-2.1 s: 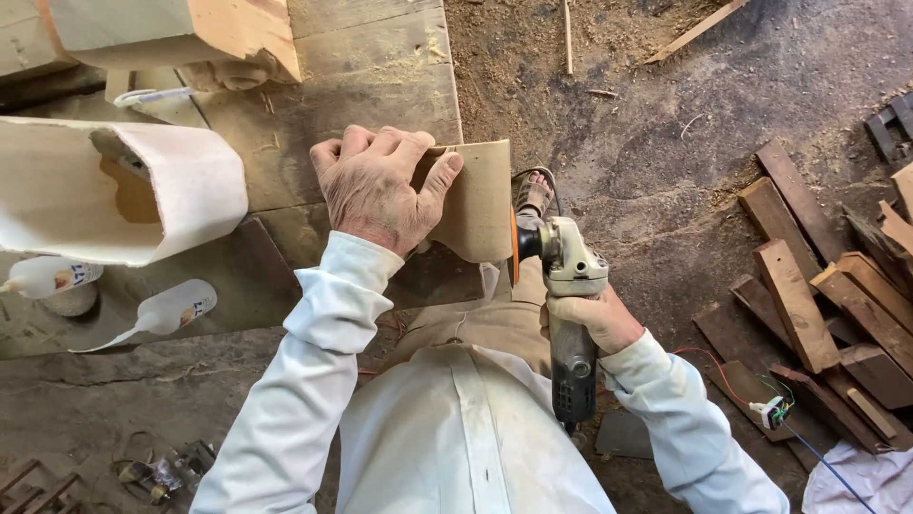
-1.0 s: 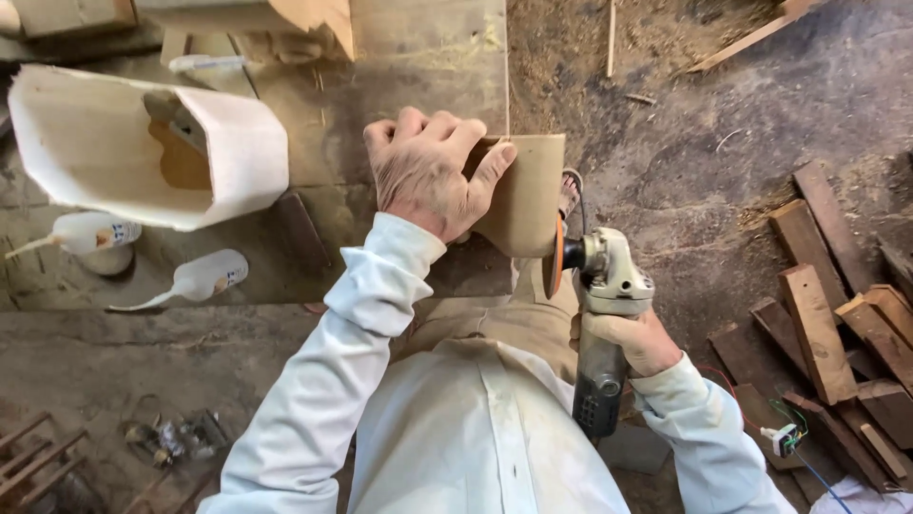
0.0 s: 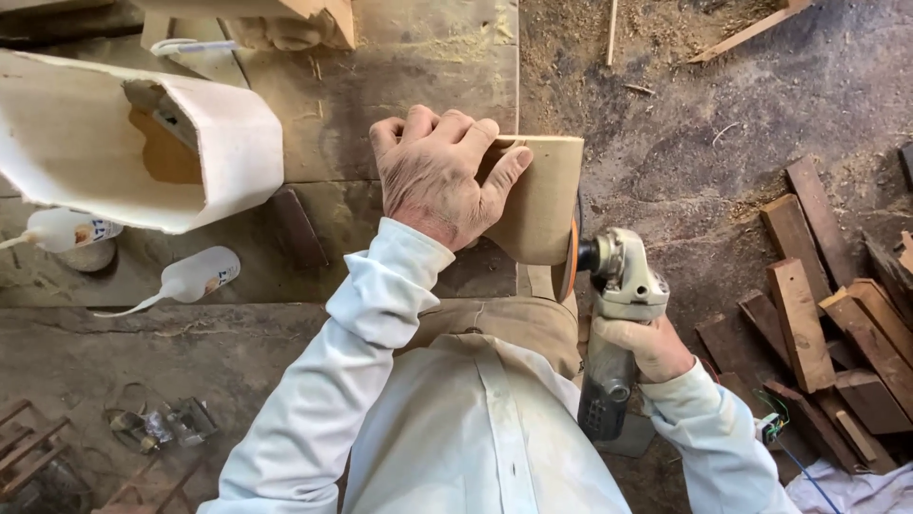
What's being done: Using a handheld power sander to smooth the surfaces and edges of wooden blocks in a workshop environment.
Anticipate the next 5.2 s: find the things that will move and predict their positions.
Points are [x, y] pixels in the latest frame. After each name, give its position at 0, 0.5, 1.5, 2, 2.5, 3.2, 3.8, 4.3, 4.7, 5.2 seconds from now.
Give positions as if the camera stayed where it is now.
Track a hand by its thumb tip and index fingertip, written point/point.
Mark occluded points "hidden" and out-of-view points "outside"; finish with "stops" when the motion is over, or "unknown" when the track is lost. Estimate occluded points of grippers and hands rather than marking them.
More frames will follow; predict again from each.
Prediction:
angle grinder with orange sanding disc: [623, 306] [626, 302] [642, 242] [633, 298] [634, 296] [639, 241] [625, 305] stops
right hand: [585, 328]/[590, 280] [589, 321]/[586, 307] [600, 297]/[598, 269] [593, 333]/[588, 297] [601, 317]/[597, 299] [587, 279]/[589, 256] [589, 335]/[586, 311] [583, 318]/[584, 305] [581, 317]/[583, 307] [576, 308]/[577, 293]

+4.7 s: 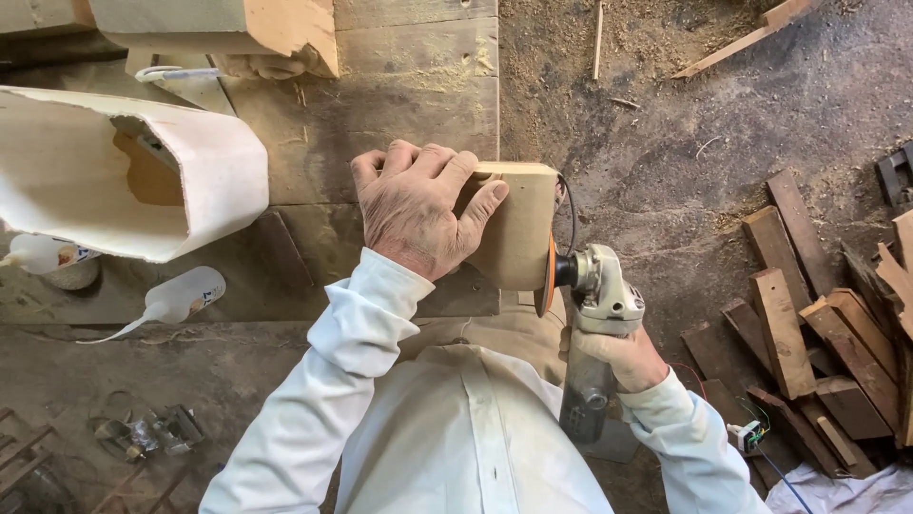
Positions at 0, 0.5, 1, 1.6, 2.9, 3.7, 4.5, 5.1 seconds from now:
angle grinder with orange sanding disc: [605, 318] [603, 325] [613, 275] [629, 255] [600, 316] [606, 267] [572, 283] [564, 289]
right hand: [565, 339]/[567, 328] [559, 333]/[560, 318] [578, 297]/[578, 287] [577, 290]/[582, 271] [556, 349]/[561, 326] [564, 304]/[568, 288] [546, 289]/[548, 286] [542, 305]/[540, 297]

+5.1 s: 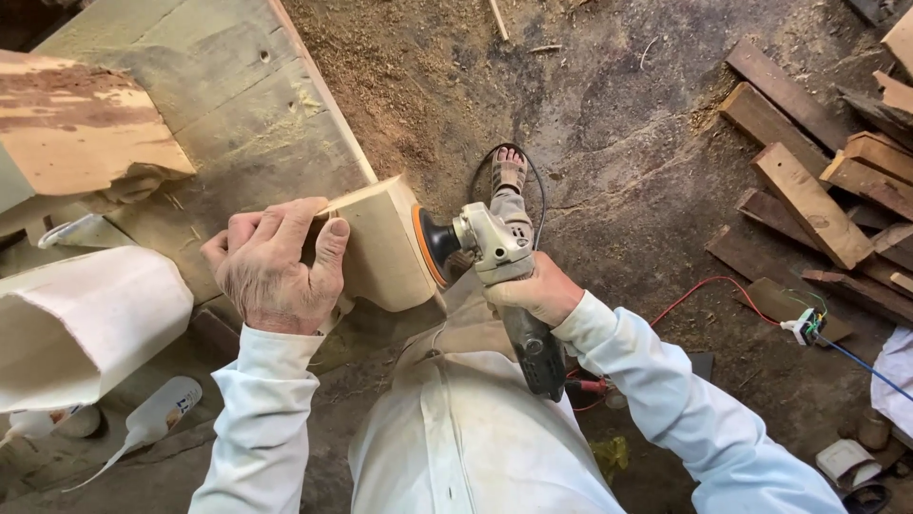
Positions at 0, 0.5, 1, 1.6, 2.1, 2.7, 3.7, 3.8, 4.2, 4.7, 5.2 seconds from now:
angle grinder with orange sanding disc: [505, 271] [513, 266] [593, 292] [545, 262] [505, 250] [519, 265] [501, 255] [502, 251] [459, 227] [463, 224] [468, 217]
carved wooden block with curved end: [371, 247] [361, 257] [365, 270] [340, 213] [344, 228] stops
left hand: [348, 225]/[325, 210] [387, 282]/[315, 199] [348, 315]/[341, 199] [317, 221]/[303, 202] [330, 212]/[301, 195] [330, 212]/[295, 204] stops
right hand: [488, 295]/[487, 287] [493, 295]/[494, 286] [569, 319]/[574, 309] [526, 298]/[525, 285] [487, 291]/[486, 280] [496, 305]/[495, 298] [479, 283]/[479, 279] [478, 276]/[478, 271] [432, 253]/[429, 228] [435, 255]/[433, 234] [448, 255]/[446, 239]

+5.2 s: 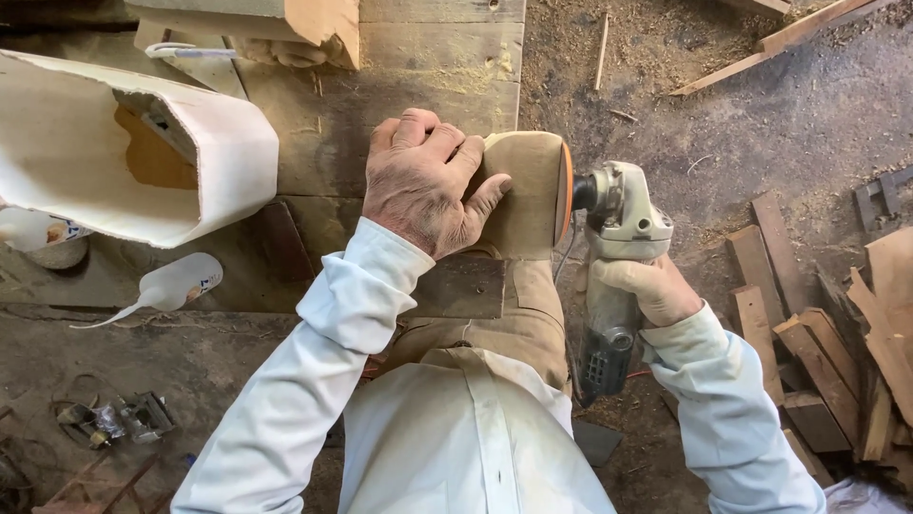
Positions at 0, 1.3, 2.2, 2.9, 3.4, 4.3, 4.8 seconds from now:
angle grinder with orange sanding disc: [625, 244] [607, 296] [606, 293] [613, 299] [615, 278] [625, 237] [620, 273]
right hand: [586, 268]/[588, 253] [575, 317]/[570, 301] [578, 318]/[569, 288] [584, 324]/[578, 303] [585, 298]/[589, 235] [593, 259]/[591, 168] [593, 303]/[587, 255]

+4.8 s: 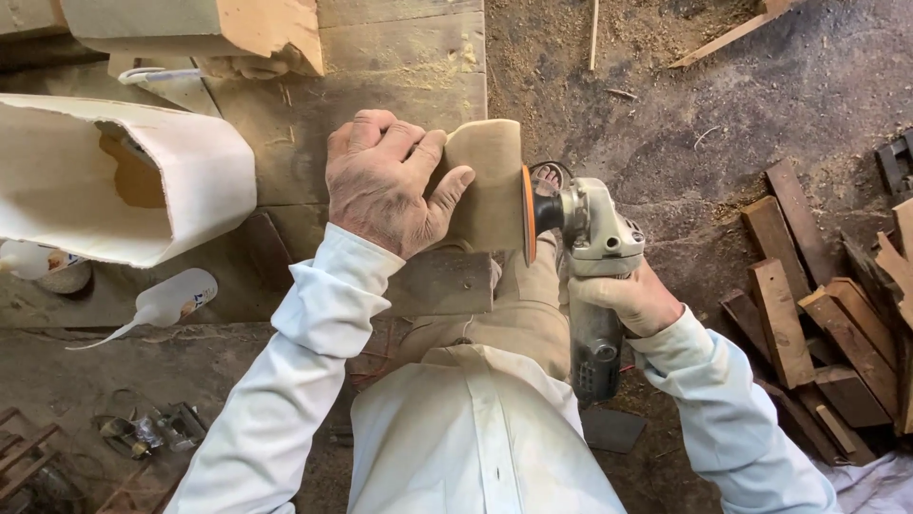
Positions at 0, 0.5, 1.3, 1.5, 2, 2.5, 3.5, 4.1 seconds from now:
angle grinder with orange sanding disc: [601, 260] [587, 306] [595, 308] [597, 301] [600, 308] [596, 300] [594, 282] [595, 280]
right hand: [575, 293]/[567, 245] [561, 335]/[567, 327] [562, 338]/[565, 323] [575, 329]/[567, 236] [572, 333]/[565, 300] [569, 329]/[566, 298] [553, 305]/[554, 263] [556, 313]/[562, 292]

